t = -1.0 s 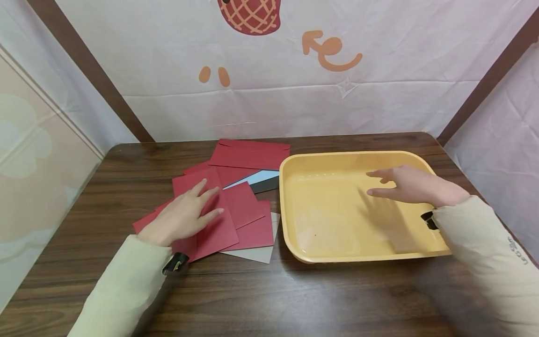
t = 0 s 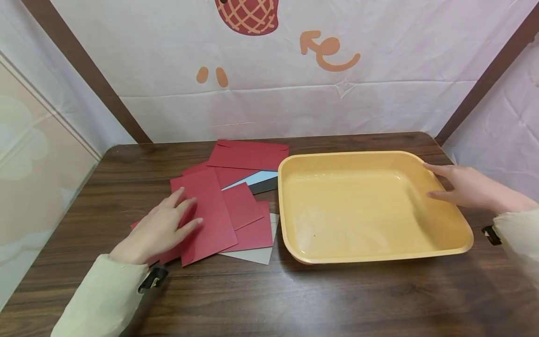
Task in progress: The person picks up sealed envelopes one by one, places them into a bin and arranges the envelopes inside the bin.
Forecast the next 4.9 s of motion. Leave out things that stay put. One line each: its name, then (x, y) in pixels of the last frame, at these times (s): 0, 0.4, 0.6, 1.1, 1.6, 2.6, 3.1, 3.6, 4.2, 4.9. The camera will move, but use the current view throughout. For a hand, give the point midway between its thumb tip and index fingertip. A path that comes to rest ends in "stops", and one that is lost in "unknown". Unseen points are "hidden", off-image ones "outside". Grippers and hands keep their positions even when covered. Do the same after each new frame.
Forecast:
red envelope: (203, 215) (203, 215) (203, 215) (203, 215) (201, 215) (212, 222) (215, 223) stops
left hand: (188, 212) (186, 212) (186, 213) (184, 211) (185, 213) (202, 221) (209, 225) (182, 219) (171, 228) (169, 222)
right hand: (414, 179) (423, 181) (423, 183) (426, 186) stops

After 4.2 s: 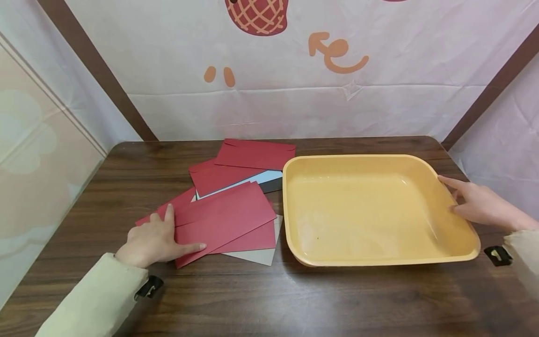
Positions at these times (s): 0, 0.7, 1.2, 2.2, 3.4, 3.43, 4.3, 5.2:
red envelope: (219, 222) (220, 219) (217, 218) (214, 214) (215, 191) (216, 191) (277, 188) (327, 196)
left hand: (175, 226) (173, 220) (169, 219) (158, 211) (147, 181) (149, 180) (211, 176) (267, 181)

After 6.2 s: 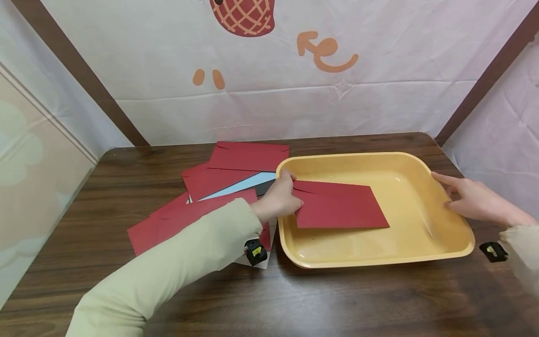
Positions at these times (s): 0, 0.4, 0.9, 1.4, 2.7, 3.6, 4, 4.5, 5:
red envelope: (337, 205) (340, 208) (346, 211) stops
red envelope: (202, 209) (202, 209) (202, 209) (202, 209) (202, 209) (202, 209) (202, 209) (205, 225) (204, 224)
left hand: (289, 189) (291, 198) (297, 204) (298, 206) (296, 197) (221, 186) (196, 200) (170, 214) (158, 228)

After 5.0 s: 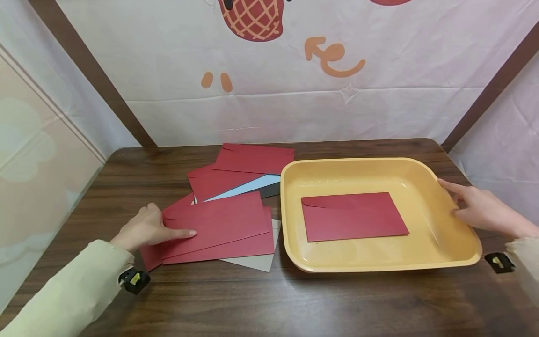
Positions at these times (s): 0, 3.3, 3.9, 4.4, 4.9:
red envelope: (214, 223) (214, 192) (264, 191) (304, 191) (338, 200)
left hand: (164, 228) (155, 178) (203, 176) (244, 176) (282, 182)

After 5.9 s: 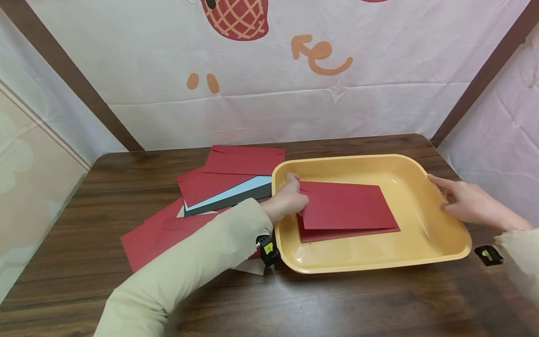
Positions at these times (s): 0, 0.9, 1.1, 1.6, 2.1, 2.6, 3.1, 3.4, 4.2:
red envelope: (202, 221) (202, 221) (202, 221) (202, 221) (202, 221) (202, 221) (208, 240) stops
left hand: (291, 189) (291, 203) (291, 205) (290, 194) (228, 205) (168, 235) (165, 239) (166, 238) (155, 229)

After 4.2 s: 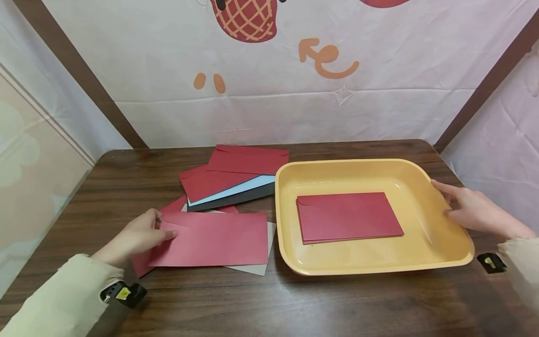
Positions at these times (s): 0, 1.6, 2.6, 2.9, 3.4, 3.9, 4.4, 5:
red envelope: (211, 239) (232, 197) (328, 204) (338, 205) (348, 209) (350, 211) (348, 214) (349, 217)
left hand: (159, 226) (172, 183) (273, 190) (286, 194) (299, 199) (297, 195) (296, 203) (297, 210)

